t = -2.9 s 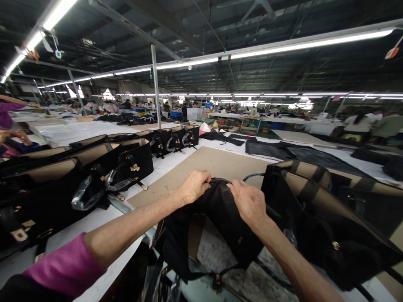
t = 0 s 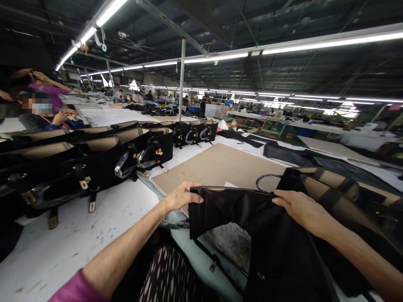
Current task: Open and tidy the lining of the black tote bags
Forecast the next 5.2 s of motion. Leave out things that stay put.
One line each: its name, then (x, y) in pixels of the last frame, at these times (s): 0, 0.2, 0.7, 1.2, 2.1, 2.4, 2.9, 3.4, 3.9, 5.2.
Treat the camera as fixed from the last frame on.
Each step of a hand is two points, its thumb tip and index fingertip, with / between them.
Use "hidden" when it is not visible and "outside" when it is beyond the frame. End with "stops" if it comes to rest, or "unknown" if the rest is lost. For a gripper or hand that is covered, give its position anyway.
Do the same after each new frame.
black tote bag: (255, 245) (256, 242) (247, 237) (247, 238) (252, 240) (252, 242) (252, 242) (254, 243) stops
left hand: (202, 201)/(208, 196) (203, 199)/(208, 195) (207, 202)/(210, 197) (209, 194)/(212, 191) (211, 194)/(214, 197) (212, 196)/(214, 197) (212, 197)/(213, 199) (220, 192)/(221, 196) (219, 193)/(219, 197) (222, 191)/(219, 195)
right hand: (276, 198)/(274, 199) (275, 201)/(273, 198) (228, 194)/(218, 190) (224, 197)/(225, 201) (225, 190)/(228, 195) (226, 191)/(230, 196) (225, 191)/(229, 196) (228, 187)/(230, 190) (249, 193)/(247, 190) (254, 192)/(257, 196)

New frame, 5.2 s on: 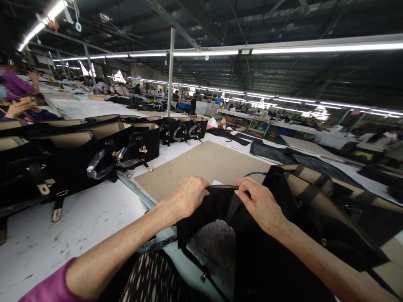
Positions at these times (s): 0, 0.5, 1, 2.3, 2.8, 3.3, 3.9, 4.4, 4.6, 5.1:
black tote bag: (241, 245) (243, 245) (246, 248) (248, 244) (249, 243) (251, 245) (250, 244) (251, 244) (252, 245) (252, 247)
left hand: (208, 192)/(205, 196) (211, 192)/(205, 197) (228, 197)/(226, 194) (238, 189)/(235, 194) (245, 195)/(246, 192) (244, 191)/(247, 196) (241, 191)/(244, 196) (241, 191)/(244, 197) (240, 191)/(244, 197) (249, 191)/(240, 196)
right hand: (240, 192)/(244, 197) (240, 190)/(245, 194) (254, 214)/(256, 193) (248, 195)/(252, 198) (251, 192)/(253, 200) (253, 194)/(251, 196) (252, 192)/(252, 197) (251, 192)/(253, 198) (252, 191)/(253, 198) (266, 197)/(269, 208)

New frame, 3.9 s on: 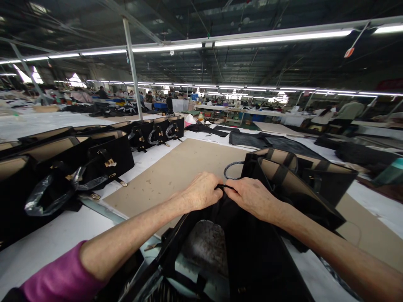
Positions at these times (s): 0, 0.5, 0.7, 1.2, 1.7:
black tote bag: (231, 247) (232, 247) (233, 248) (233, 251) (231, 258)
left hand: (217, 192)/(221, 195) (216, 192)/(221, 196) (216, 192)/(221, 196) (225, 189)/(217, 196) (220, 188)/(219, 192)
right hand: (228, 189)/(229, 193) (227, 189)/(230, 194) (228, 188)/(230, 194) (241, 192)/(246, 202) (231, 193)/(234, 187)

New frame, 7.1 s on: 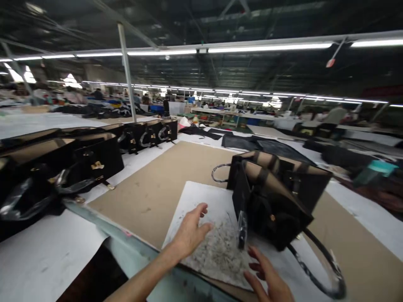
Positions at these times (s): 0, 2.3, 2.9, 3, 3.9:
black tote bag: (269, 208) (223, 239) (228, 237) (230, 234) (227, 232)
left hand: (209, 224)/(207, 206) (183, 257)/(173, 221) (238, 206)/(242, 204) (239, 207)/(240, 205) (228, 192)/(226, 195)
right hand: (249, 272)/(249, 249) (258, 278)/(276, 243) (271, 256)/(263, 225) (269, 254)/(264, 222) (261, 227)/(266, 212)

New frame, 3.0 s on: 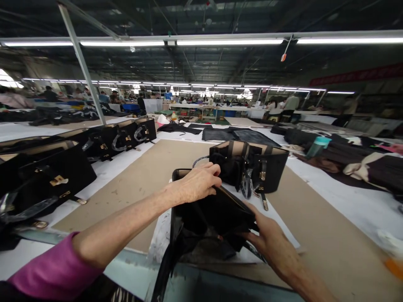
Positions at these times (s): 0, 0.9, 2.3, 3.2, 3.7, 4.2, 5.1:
black tote bag: (209, 220) (207, 218) (208, 209) (208, 212) (217, 219) stops
left hand: (216, 194)/(217, 192) (207, 182)/(204, 185) (199, 174)/(200, 176) (197, 187)/(196, 164) (194, 177)/(204, 169) (201, 177)/(202, 175) (199, 175)/(200, 176)
right hand: (243, 228)/(238, 202) (235, 207)/(239, 194) (235, 182)/(234, 180) (213, 175)/(217, 180) (223, 180)/(229, 186) (224, 180)/(230, 186) (219, 179)/(223, 180)

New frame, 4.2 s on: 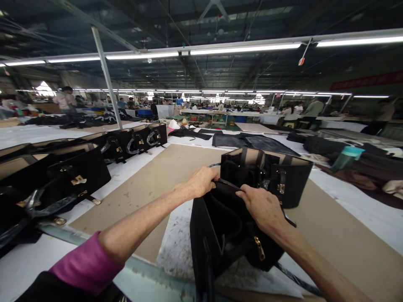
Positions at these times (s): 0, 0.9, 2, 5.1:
black tote bag: (233, 233) (232, 232) (233, 234) (218, 248)
left hand: (213, 187)/(215, 185) (212, 184)/(212, 186) (212, 182)/(214, 179) (173, 213)/(187, 212)
right hand: (239, 192)/(245, 198) (234, 190)/(238, 191) (215, 183)/(218, 181) (253, 210)/(261, 215)

